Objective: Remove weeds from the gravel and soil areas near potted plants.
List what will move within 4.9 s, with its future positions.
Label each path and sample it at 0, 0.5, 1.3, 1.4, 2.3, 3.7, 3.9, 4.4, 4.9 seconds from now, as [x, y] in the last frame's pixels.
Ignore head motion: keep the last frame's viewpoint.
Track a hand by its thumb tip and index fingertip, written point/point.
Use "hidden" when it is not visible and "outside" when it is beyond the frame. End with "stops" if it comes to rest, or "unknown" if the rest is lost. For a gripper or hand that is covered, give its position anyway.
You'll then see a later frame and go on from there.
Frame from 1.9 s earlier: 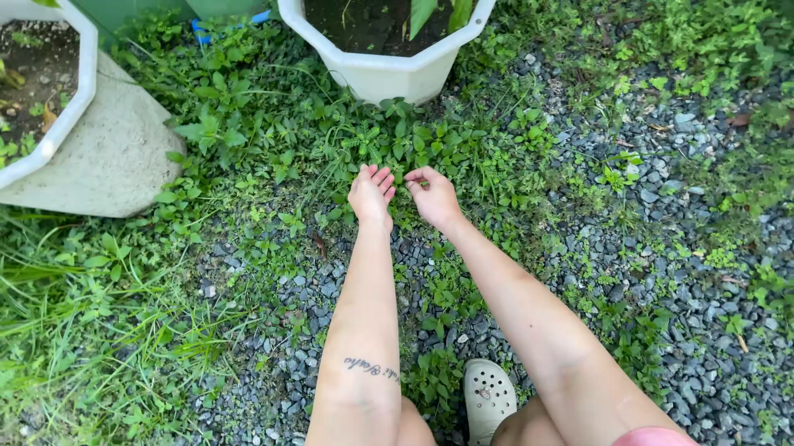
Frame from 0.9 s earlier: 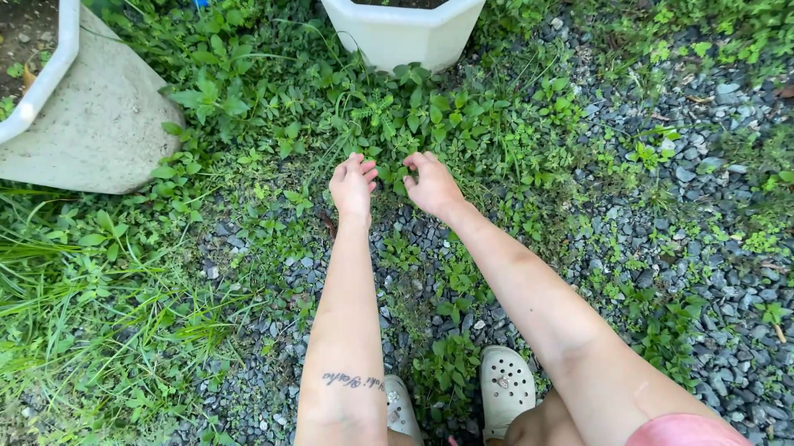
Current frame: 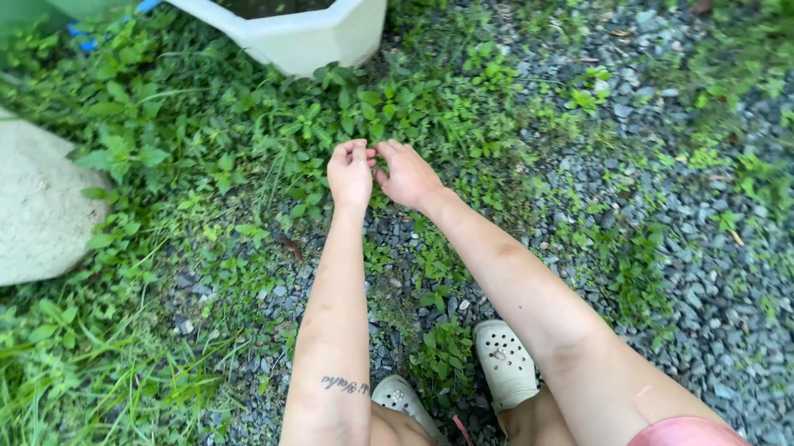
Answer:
left hand: [362, 143]/[366, 142] [404, 123]/[408, 123] [478, 91]/[479, 93] [480, 85]/[479, 88] [446, 79]/[447, 83] [410, 70]/[413, 67] [434, 93]/[440, 86] [422, 142]/[405, 127] [421, 145]/[423, 144]
right hand: [381, 173]/[379, 151] [427, 147]/[425, 119] [508, 122]/[502, 99] [511, 119]/[508, 96] [475, 114]/[481, 97] [463, 92]/[466, 73] [456, 96]/[449, 79] [441, 107]/[442, 108] [409, 128]/[431, 128]

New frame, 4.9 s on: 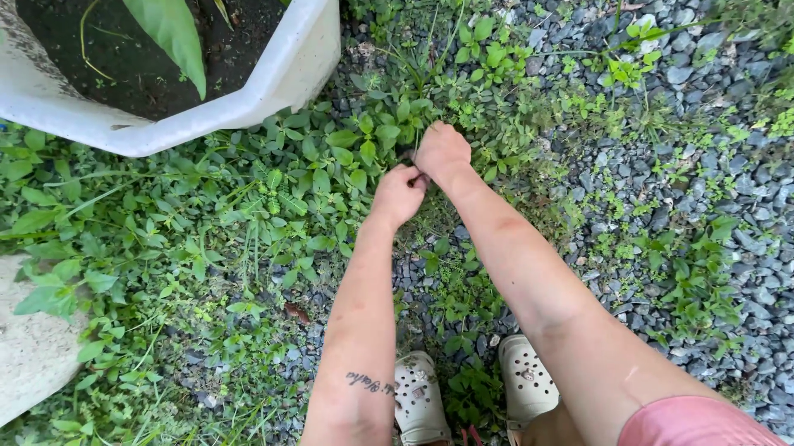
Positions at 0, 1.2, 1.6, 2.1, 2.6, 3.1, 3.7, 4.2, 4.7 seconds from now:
bunch of pale-stemmed weeds: [419, 155] [422, 159] [414, 158] [413, 153] [413, 159] [413, 162] [443, 135] [415, 140] [443, 146]
left hand: [423, 176]/[424, 172] [415, 189]/[391, 191] [407, 198]/[407, 186] [370, 173]/[375, 160] [365, 172]/[374, 161] [363, 173]/[373, 160] [398, 145]/[392, 141] [414, 119]/[388, 131] [430, 120]/[432, 111]
right hand: [404, 155]/[431, 146] [426, 153]/[431, 153] [390, 178]/[429, 143] [405, 172]/[421, 157] [415, 184]/[418, 177] [415, 178]/[421, 178] [442, 131]/[451, 145] [428, 98]/[424, 107] [505, 102]/[457, 136]

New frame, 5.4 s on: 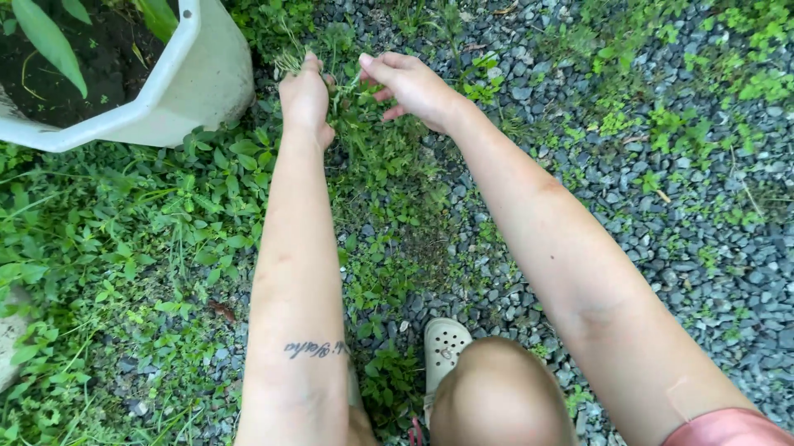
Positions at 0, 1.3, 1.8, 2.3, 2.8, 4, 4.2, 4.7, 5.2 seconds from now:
bunch of pale-stemmed weeds: [325, 89] [400, 116] [395, 109] [383, 118] [361, 110] [353, 112] stops
small-leaved weed clump: hidden hidden hidden hidden [410, 128] [394, 137] [400, 135] [413, 124] [401, 131]
left hand: [310, 55]/[322, 65] [419, 97]/[392, 118] [396, 112]/[399, 110] [386, 130]/[373, 124] [368, 111]/[365, 107] [367, 112]/[365, 110] stops
right hand: [364, 63]/[362, 81] [410, 85]/[403, 85] [421, 105]/[429, 84] [437, 134]/[428, 118] [425, 144]/[413, 106] [394, 144]/[385, 127] [406, 146]/[391, 134] [412, 133]/[411, 122] [410, 149]/[403, 117]

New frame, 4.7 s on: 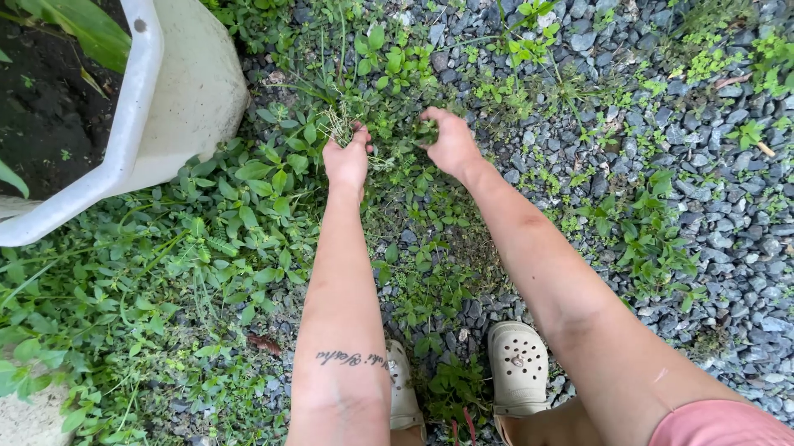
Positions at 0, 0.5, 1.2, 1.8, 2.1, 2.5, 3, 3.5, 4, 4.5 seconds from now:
bunch of pale-stemmed weeds: [347, 131] [354, 130] [352, 131] [349, 131] [348, 131] [346, 130] [351, 128] [354, 123] [358, 115] [364, 98]
small-leaved weed clump: [424, 130] [411, 140] [412, 142] [423, 141] [427, 140] [433, 134] [422, 134] [450, 119] [430, 112] [424, 89]
left hand: [364, 130]/[364, 128] [372, 131]/[370, 130] [371, 132]/[370, 130] [367, 130]/[367, 129] [365, 129]/[365, 128] [365, 128]/[365, 128] [368, 126]/[369, 126] [371, 124]/[372, 123] [375, 111]/[377, 110] [392, 86]/[374, 86]
right hand: [425, 142]/[422, 127] [425, 160]/[411, 123] [421, 166]/[415, 141] [430, 158]/[427, 129] [430, 155]/[425, 141] [428, 151]/[438, 138] [410, 154]/[419, 130] [436, 124]/[441, 117] [442, 106]/[437, 94] [421, 85]/[414, 74]

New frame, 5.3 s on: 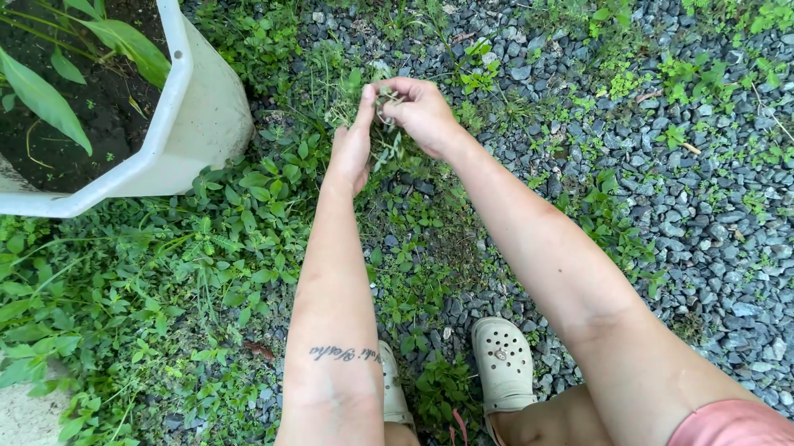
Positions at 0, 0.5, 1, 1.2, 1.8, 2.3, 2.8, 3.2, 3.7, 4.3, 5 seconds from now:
bunch of pale-stemmed weeds: [362, 114] [341, 126] [337, 136] [339, 140] [337, 144] [337, 145] [333, 146] [335, 141] [337, 137] stops
dark green weed tuft: hidden [417, 138] [417, 138] [417, 138] [400, 134] [401, 144] [419, 132] [433, 125] [436, 125] [432, 126] [429, 132]
left hand: [362, 91]/[368, 116] [353, 119]/[335, 138] [347, 129]/[332, 145] [348, 133]/[330, 146] [349, 139]/[333, 152] [350, 141]/[323, 162] [346, 140]/[321, 160] [347, 135]/[338, 147] [349, 132]/[338, 145] [353, 131]/[349, 141] [354, 128]/[348, 136]
right hand: [381, 108]/[369, 85] [448, 136]/[447, 107] [422, 174]/[435, 142] [410, 174]/[418, 126] [389, 156]/[405, 121] [411, 162]/[395, 141] [410, 148]/[411, 140] [418, 139]/[422, 133] [422, 138]/[425, 131] [434, 143]/[425, 142] [431, 152]/[422, 150]

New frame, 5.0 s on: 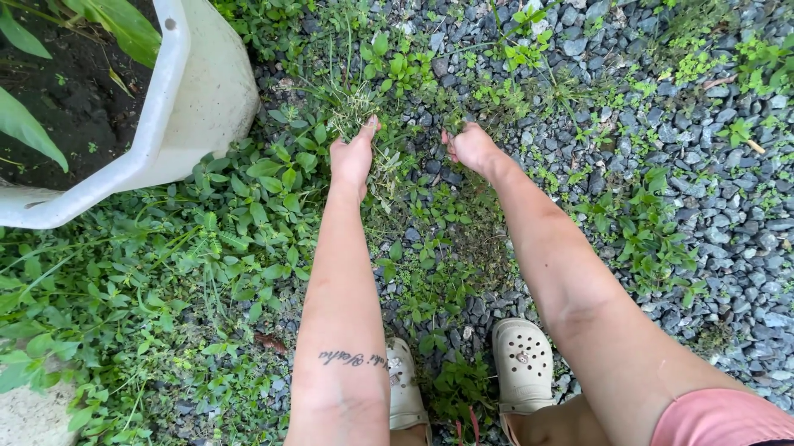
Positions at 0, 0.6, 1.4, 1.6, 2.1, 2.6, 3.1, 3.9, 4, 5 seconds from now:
bunch of pale-stemmed weeds: [357, 121] [365, 121] [395, 100] [404, 103] [417, 107] [377, 103] [386, 110] [400, 110] [400, 114] [397, 116]
dark green weed tuft: [454, 123] [455, 134] [447, 109] [439, 118] [443, 101] hidden hidden hidden hidden hidden
left hand: [374, 118]/[365, 124] [384, 119]/[344, 138] [423, 102]/[369, 118] [435, 99]/[424, 106] [449, 126]/[436, 131] [406, 108]/[396, 124] [407, 112]/[401, 126] [417, 114]/[389, 136] [419, 116]/[407, 132] [416, 118]/[385, 141]
right hand: [453, 142]/[444, 140] [460, 152]/[450, 156] [450, 134]/[439, 113] [441, 126]/[439, 101] [430, 127]/[419, 108] [474, 96]/[467, 72] [536, 128]/[532, 97] [501, 132]/[501, 96] [495, 128]/[495, 109] [490, 115]/[494, 110]

